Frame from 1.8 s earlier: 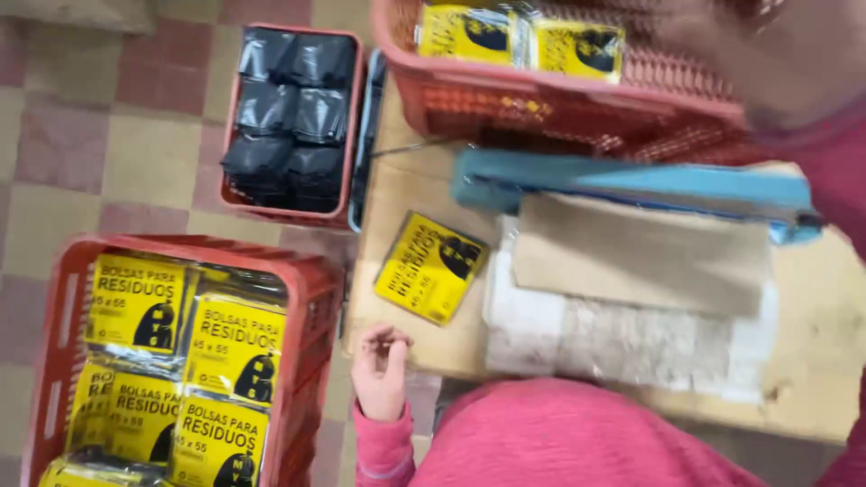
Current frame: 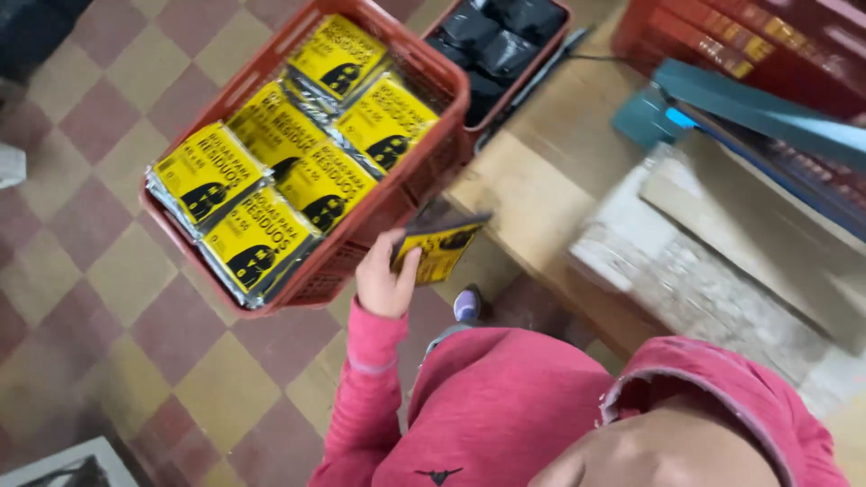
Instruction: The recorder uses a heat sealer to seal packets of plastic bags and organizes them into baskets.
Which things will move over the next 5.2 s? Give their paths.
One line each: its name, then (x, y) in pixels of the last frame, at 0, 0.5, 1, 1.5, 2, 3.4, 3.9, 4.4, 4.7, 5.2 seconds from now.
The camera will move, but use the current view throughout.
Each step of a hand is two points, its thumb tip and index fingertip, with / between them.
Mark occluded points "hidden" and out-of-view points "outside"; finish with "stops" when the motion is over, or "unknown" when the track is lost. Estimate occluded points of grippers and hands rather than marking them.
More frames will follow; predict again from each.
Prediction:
yellow packet of garbage bags: (440, 249) (319, 331) (330, 327) (340, 355) (388, 339) (505, 297) (512, 293) (540, 266) (715, 289) (662, 232)
yellow packet of garbage bags: (257, 241) (257, 241) (288, 263) (321, 253) (510, 211) (593, 195) (591, 186) (784, 355) (847, 377) (785, 311)
left hand: (414, 245)/(402, 230) (301, 336)/(294, 327) (308, 334)/(302, 326) (302, 334)/(306, 319) (359, 330)/(372, 315) (490, 270)/(496, 263) (500, 261)/(501, 255) (517, 229)/(523, 217) (684, 268)/(692, 261) (672, 154)/(666, 151)

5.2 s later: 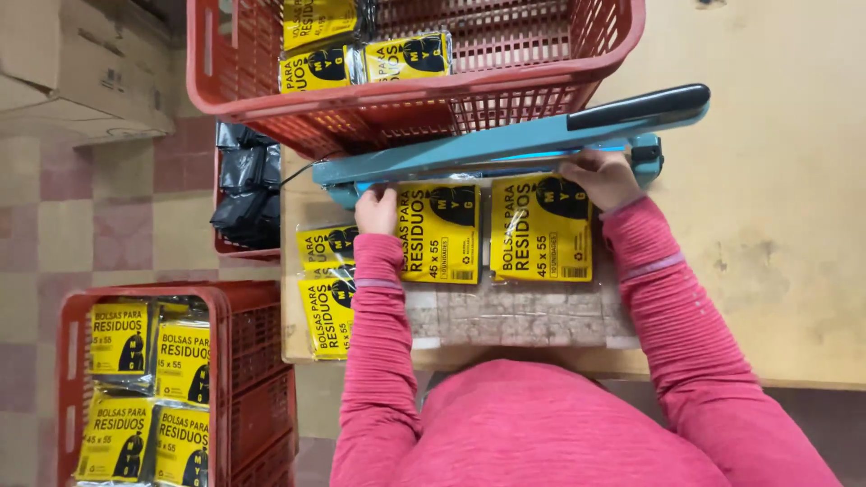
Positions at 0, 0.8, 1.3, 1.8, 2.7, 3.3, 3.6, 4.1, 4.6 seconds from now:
yellow packet of garbage bags: (438, 233) (423, 218) (421, 211) (425, 213) (425, 231) stops
yellow packet of garbage bags: (541, 227) (533, 213) (538, 209) (541, 219) (557, 282) (551, 258) (548, 263) (544, 276) (536, 347)
left hand: (390, 185)/(388, 183) (477, 239)/(453, 191) (520, 228)/(501, 193) (497, 223)/(488, 199) (498, 261)/(492, 232) (496, 290)/(489, 287) (483, 290)/(473, 288) (471, 293)/(468, 284) (484, 326)/(487, 290)
right hand: (565, 168)/(564, 166) (505, 250)/(508, 197) (594, 172)/(606, 173) (590, 170)/(596, 169) (636, 226)/(643, 220) (619, 217)/(626, 212) (622, 237)/(629, 231) (613, 250)/(618, 246) (622, 380)/(628, 392)

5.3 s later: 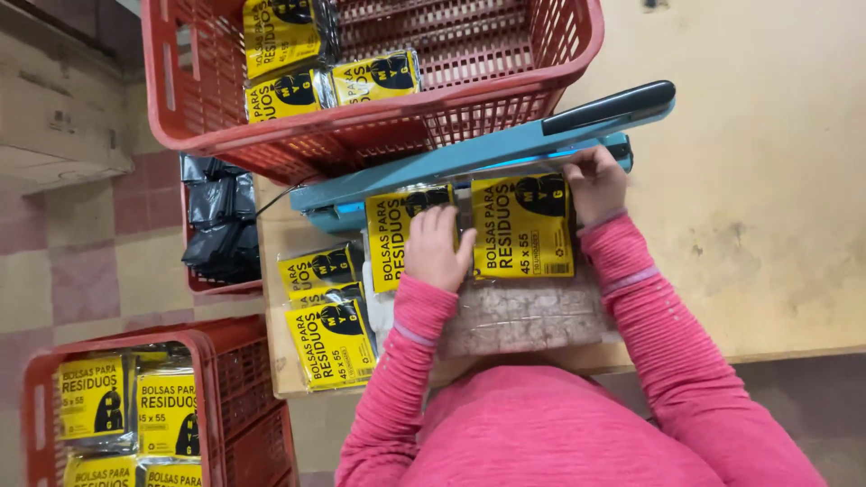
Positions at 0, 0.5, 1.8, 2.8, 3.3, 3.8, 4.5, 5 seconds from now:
yellow packet of garbage bags: (409, 237) (404, 233) (412, 239) (406, 227) (415, 234) (428, 237) (413, 274) (666, 253)
yellow packet of garbage bags: (522, 226) (513, 222) (524, 225) (515, 221) (515, 221) (524, 217) (529, 277) (596, 244)
blue heat sealer: (471, 160) (471, 160) (456, 178) (449, 171) stops
left hand: (473, 229)/(452, 206) (485, 244)/(455, 201) (533, 262)/(518, 214) (454, 280)/(434, 258) (412, 238)/(362, 226) (404, 245)/(387, 236) (396, 291)/(383, 272) (383, 321)/(374, 299)
right hand: (570, 166)/(573, 163) (539, 191)/(547, 169) (536, 144)/(542, 145) (522, 141)/(533, 139) (535, 137)/(543, 132) (542, 211)/(582, 192) (563, 270)/(567, 230) (690, 254)/(687, 222)

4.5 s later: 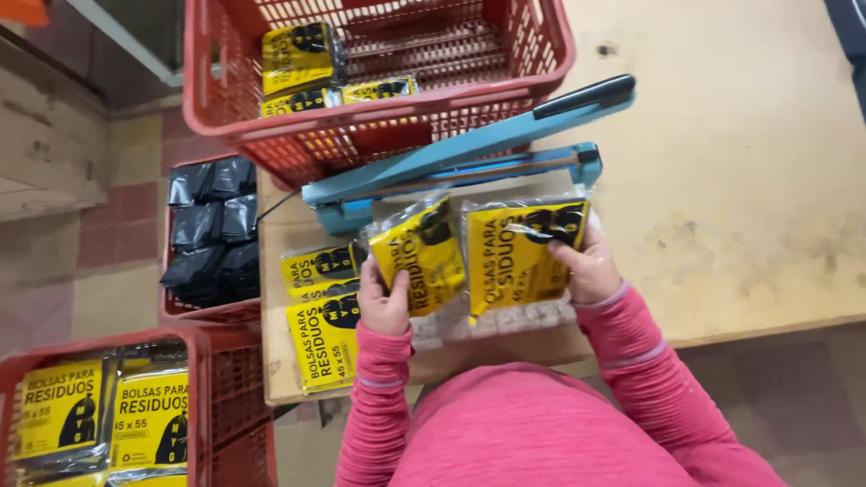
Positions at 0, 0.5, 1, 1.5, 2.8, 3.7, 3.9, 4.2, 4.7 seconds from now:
yellow packet of garbage bags: (419, 253) (638, 236) (634, 261) stops
yellow packet of garbage bags: (524, 253) (578, 232) hidden hidden hidden hidden hidden hidden hidden
yellow packet of garbage bags: (326, 340) (326, 340) (333, 330) (330, 335) (517, 254) (512, 216) (510, 215) (508, 211) (510, 205)
yellow packet of garbage bags: hidden hidden hidden hidden (413, 272) (412, 226) (412, 225) (412, 222) (406, 216)
left hand: (404, 269)/(392, 251) (393, 293)/(386, 271) (305, 315)/(272, 312) (288, 306)/(283, 305) (367, 232)/(359, 226) (460, 254)/(432, 214) (458, 250)/(432, 211) (459, 248)/(432, 208) (505, 254)/(487, 205)
right hand: (553, 243)/(555, 209) (656, 235)/(652, 209) (647, 244)/(659, 231) (352, 290)/(341, 284) (536, 210)/(534, 211) (491, 266)/(490, 218) (491, 265)/(489, 218) (492, 262)/(489, 214) (494, 132)/(518, 127)

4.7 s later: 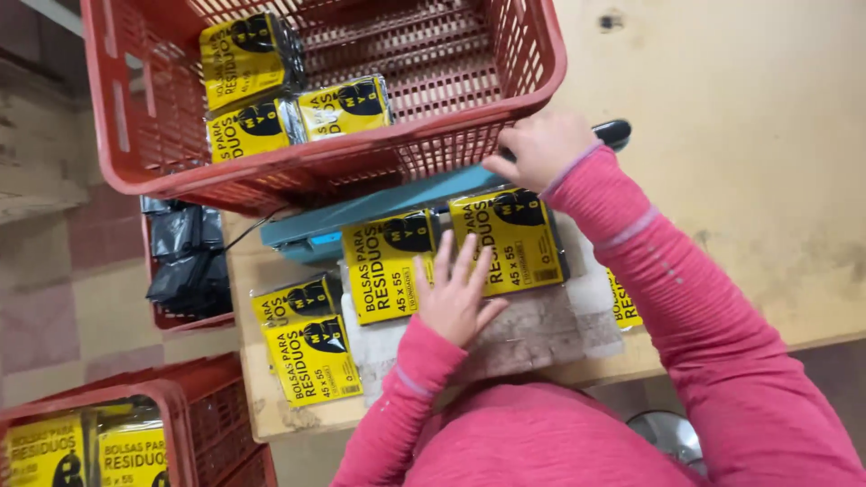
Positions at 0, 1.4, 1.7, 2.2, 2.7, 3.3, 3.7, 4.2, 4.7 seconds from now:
yellow packet of garbage bags: (506, 241) (506, 241) (522, 250) (506, 242) (502, 288) hidden hidden hidden hidden
yellow packet of garbage bags: (392, 265) (405, 272) (411, 270) (398, 294) (431, 321) (530, 332) (683, 285) hidden hidden
yellow packet of garbage bags: (314, 360) (314, 360) (314, 360) (314, 360) (314, 360) (314, 360) (314, 360) (314, 360) (339, 330)
left hand: (508, 303)/(484, 249) (398, 273)/(352, 264) (398, 267)/(359, 261) (388, 297)/(369, 285) (400, 310)/(393, 288) (489, 326)/(473, 291) (413, 367)/(394, 347) (293, 326)/(269, 323) (314, 279)/(311, 276)
right hand: (490, 165)/(519, 154) (534, 172)/(530, 158) (538, 226)/(558, 210) (520, 255)/(564, 210) (512, 282)/(517, 242) (538, 311)/(580, 270) (716, 288)/(727, 264) unknown

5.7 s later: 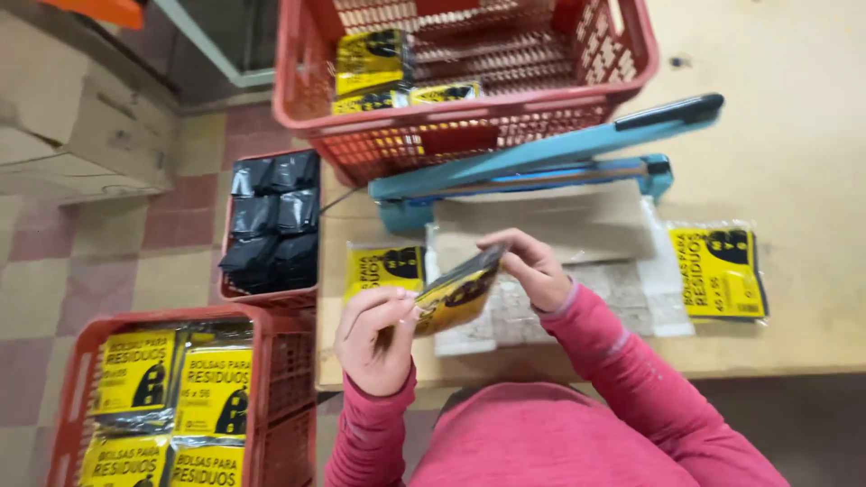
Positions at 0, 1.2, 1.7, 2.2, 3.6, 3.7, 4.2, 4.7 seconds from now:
yellow packet of garbage bags: (453, 294) (568, 233) (570, 222) (560, 224) stops
yellow packet of garbage bags: (384, 273) (465, 248) (459, 242) (455, 242) (455, 242) (455, 242) (455, 242) (459, 236)
blue heat sealer: (530, 162) (530, 162) (530, 162) (530, 162) (496, 188) stops
left hand: (414, 306)/(407, 301) (449, 227)/(418, 207) (514, 267)/(490, 221) (517, 260)/(494, 213) (570, 276)/(559, 226) (571, 280)/(557, 230) (536, 287)/(516, 258) (456, 247)/(412, 233)
right hand: (502, 260)/(488, 239) (602, 177)/(600, 179) (551, 236)/(562, 192) (539, 245)/(545, 196) (569, 161)/(577, 162) (567, 162)/(577, 163) (564, 157)/(573, 158) (571, 149)/(578, 151)

